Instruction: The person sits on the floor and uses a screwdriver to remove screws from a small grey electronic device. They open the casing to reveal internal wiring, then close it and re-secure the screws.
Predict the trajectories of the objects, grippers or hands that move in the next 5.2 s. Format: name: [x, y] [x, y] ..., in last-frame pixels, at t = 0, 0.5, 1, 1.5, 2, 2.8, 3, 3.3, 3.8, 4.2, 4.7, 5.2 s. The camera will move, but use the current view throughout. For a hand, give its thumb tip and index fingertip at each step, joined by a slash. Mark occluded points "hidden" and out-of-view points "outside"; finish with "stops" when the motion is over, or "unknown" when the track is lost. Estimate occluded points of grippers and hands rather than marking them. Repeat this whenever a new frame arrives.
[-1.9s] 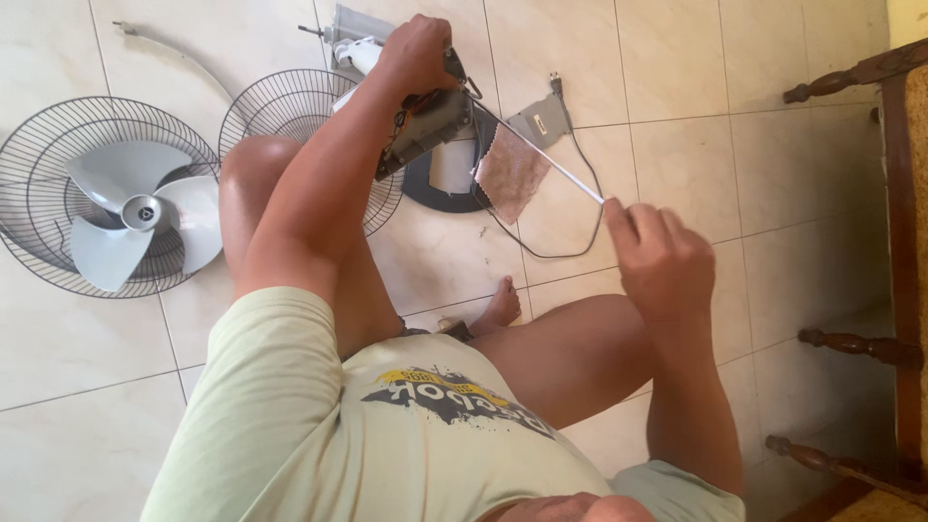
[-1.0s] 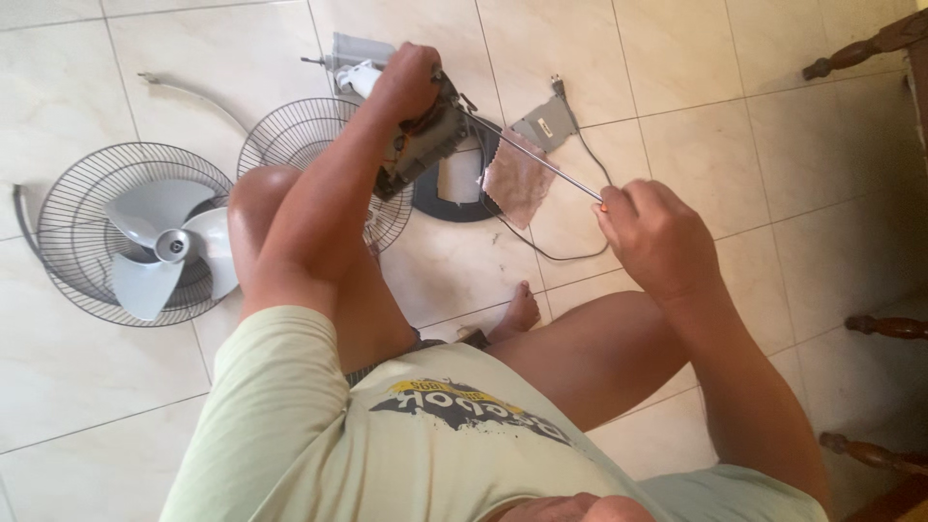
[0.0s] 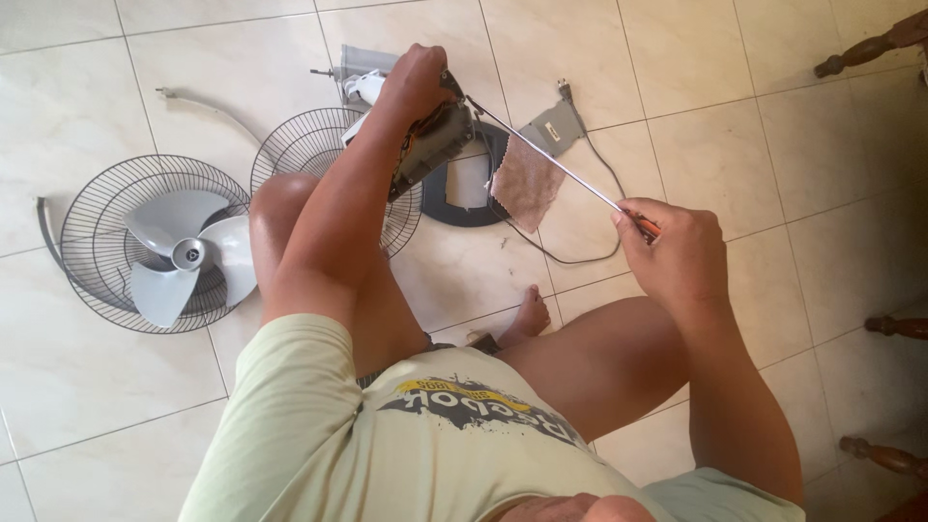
long screwdriver with orange handle: [568, 174] [561, 174] [561, 165] [557, 165] [569, 166] [488, 167] [479, 184] [479, 191] [477, 216] [473, 225] [472, 241] [472, 241]
grey fan body with wired base housing: [429, 133] [429, 135] [429, 140] [432, 140] [432, 145] [422, 147] [420, 146] [418, 146] [418, 150] [416, 150] [410, 153] [424, 153]
left hand: [451, 98]/[436, 72] [451, 99]/[437, 73] [453, 108]/[443, 88] [446, 97]/[439, 78] [451, 99]/[441, 81] [432, 98]/[427, 86] [430, 101]/[425, 89] [430, 99]/[422, 88] [426, 100]/[421, 90] [427, 100]/[420, 91] [422, 97]/[422, 92] [438, 102]/[436, 86]
right hand: [615, 213]/[620, 206] [603, 211]/[607, 201] [598, 189]/[616, 201] [611, 188]/[611, 191] [606, 188]/[618, 199] [484, 210]/[484, 210] [468, 211]/[472, 211] [468, 231]/[473, 228] [464, 258]/[467, 262] [464, 273]/[469, 274] [493, 220]/[506, 229] [538, 164]/[539, 158]

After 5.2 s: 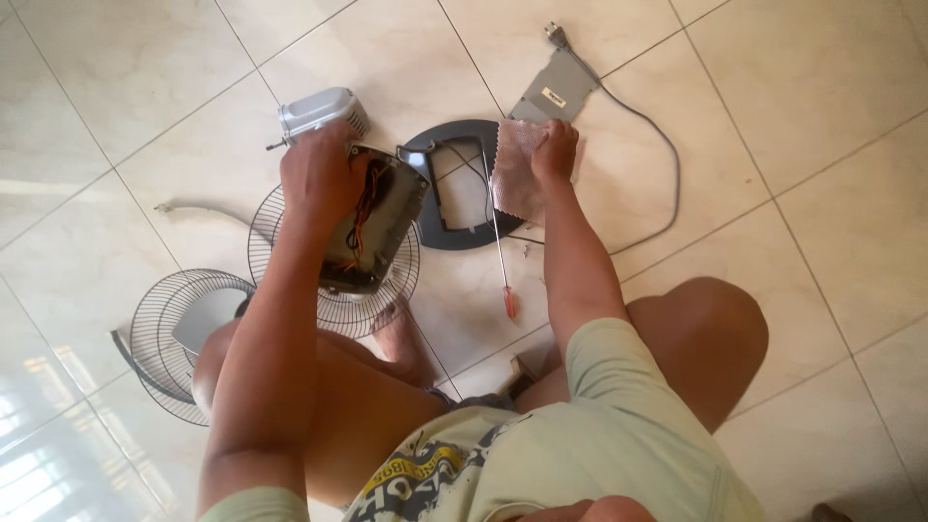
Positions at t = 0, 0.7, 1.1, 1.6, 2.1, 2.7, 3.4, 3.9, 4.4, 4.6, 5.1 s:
grey fan body with wired base housing: [371, 218] [374, 221] [376, 222] [373, 219] [368, 215] [353, 183] [347, 159] [358, 159] [358, 149] [360, 152] [365, 154]
grey cover plate with label: [555, 93] [555, 93] [564, 105] [570, 123] [552, 132] [463, 143] [424, 148] [431, 131] [411, 113] [386, 98] [362, 130]
pink cloth: [521, 170] [533, 209] stops
left hand: [361, 157]/[352, 141] [371, 161]/[358, 145] [367, 164]/[357, 147] [357, 158]/[356, 147] [348, 149]/[343, 147] [342, 131]/[333, 97] [332, 123]/[309, 114] [282, 142]/[300, 144] [270, 158]/[308, 163] [271, 153]/[307, 156] [282, 150]/[316, 153]
right hand: [546, 130]/[546, 122] [526, 145]/[555, 130] [531, 144]/[560, 117] [530, 140]/[561, 125] [567, 124]/[572, 111] [507, 149]/[477, 128] [461, 159]/[456, 129] [465, 142]/[465, 117] [441, 133]/[449, 105] [405, 156]/[428, 106] [399, 205]/[407, 157]

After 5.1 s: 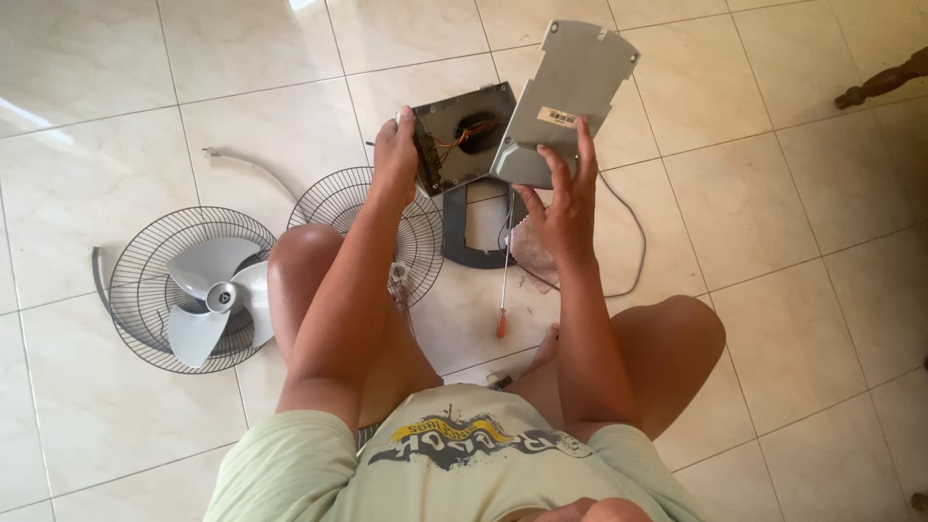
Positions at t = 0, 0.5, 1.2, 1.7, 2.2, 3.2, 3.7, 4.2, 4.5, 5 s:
grey fan body with wired base housing: [464, 139] [470, 136] [451, 138] [418, 138] [415, 139] [407, 141] [403, 143] [451, 140] [455, 137] [404, 142]
grey cover plate with label: [564, 104] [591, 128] [503, 114] [482, 125] [480, 126] [463, 139] [472, 131] [535, 90] [548, 81] [475, 128]
left hand: [402, 109]/[419, 124] [405, 106]/[423, 124] [397, 109]/[425, 128] [395, 117]/[412, 130] [396, 117]/[414, 131] [438, 115]/[418, 123] [424, 103]/[415, 121] [383, 87]/[414, 118] stops
right hand: [512, 182]/[542, 146] [641, 138]/[596, 132] [479, 134]/[509, 134] [428, 151]/[467, 132] [416, 155]/[464, 131] [517, 125]/[523, 124] [513, 128]/[528, 128] [584, 99]/[586, 104] [595, 99]/[596, 102] [522, 124]/[533, 122]

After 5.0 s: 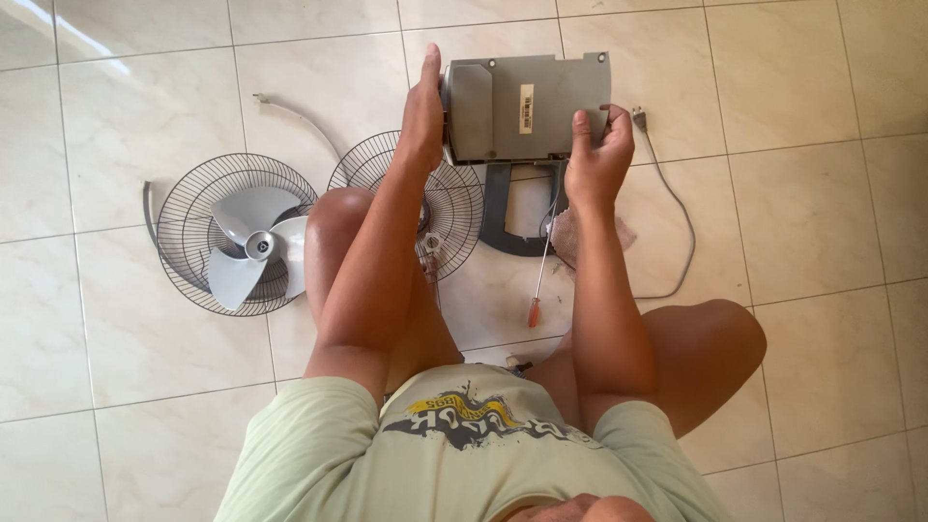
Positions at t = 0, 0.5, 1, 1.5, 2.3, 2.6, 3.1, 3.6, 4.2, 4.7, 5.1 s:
grey fan body with wired base housing: [450, 116] [450, 117] [446, 111] [445, 100] [501, 121] [499, 128] [504, 120] [507, 113] [503, 115] stops
grey cover plate with label: [528, 109] [525, 115] [516, 111] [510, 110] [508, 122] [505, 129] [508, 121] [511, 113] [507, 115] stops
left hand: [429, 54]/[460, 89] [428, 54]/[457, 85] [429, 54]/[455, 81] [487, 98]/[461, 88] [488, 108]/[466, 95] [484, 114]/[468, 99] [488, 102]/[468, 90] [488, 114]/[458, 104] [471, 112]/[460, 107] [481, 120]/[457, 100] [479, 118]/[456, 93]
right hand: [579, 109]/[592, 107] [572, 117]/[582, 116] [561, 119]/[571, 119] [547, 120]/[580, 121] [571, 108]/[562, 107] [572, 111]/[558, 107] [562, 131]/[557, 117] [563, 124]/[559, 113] [561, 121]/[553, 124] [562, 115]/[553, 114] [536, 111]/[572, 89]

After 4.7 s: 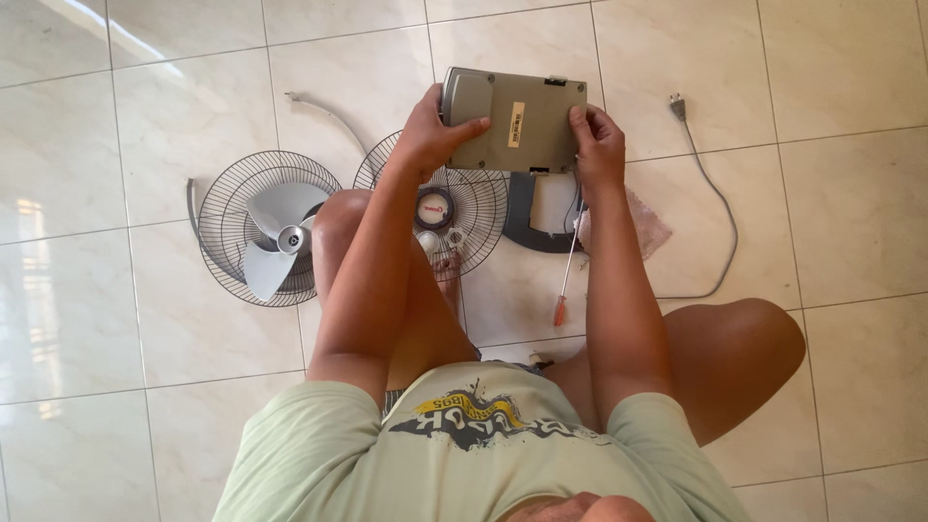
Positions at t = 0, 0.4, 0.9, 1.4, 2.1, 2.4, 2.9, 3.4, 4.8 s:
grey fan body with wired base housing: [510, 122] [509, 120] [512, 118] [508, 111] [494, 144] [485, 140] [487, 142] [503, 133] [523, 117]
grey cover plate with label: [515, 122] [514, 121] [515, 119] [513, 113] [497, 145] [487, 141] [488, 143] [508, 130] [527, 118]
small metal screw: hidden hidden hidden hidden hidden [588, 294] [589, 283] [590, 271] [495, 161]
left hand: [487, 122]/[464, 101] [484, 120]/[463, 95] [487, 115]/[467, 92] [486, 108]/[464, 92] [476, 110]/[458, 91] [473, 108]/[456, 88] [467, 110]/[449, 88] [476, 113]/[454, 98] [499, 115]/[473, 101]
right hand: [575, 111]/[568, 110] [547, 108]/[587, 83] [474, 175]/[527, 105] [602, 161]/[610, 147] [627, 260]/[629, 261] [590, 293]/[594, 292] [583, 298]/[590, 297] [596, 266]/[599, 268] [496, 165]/[499, 160]

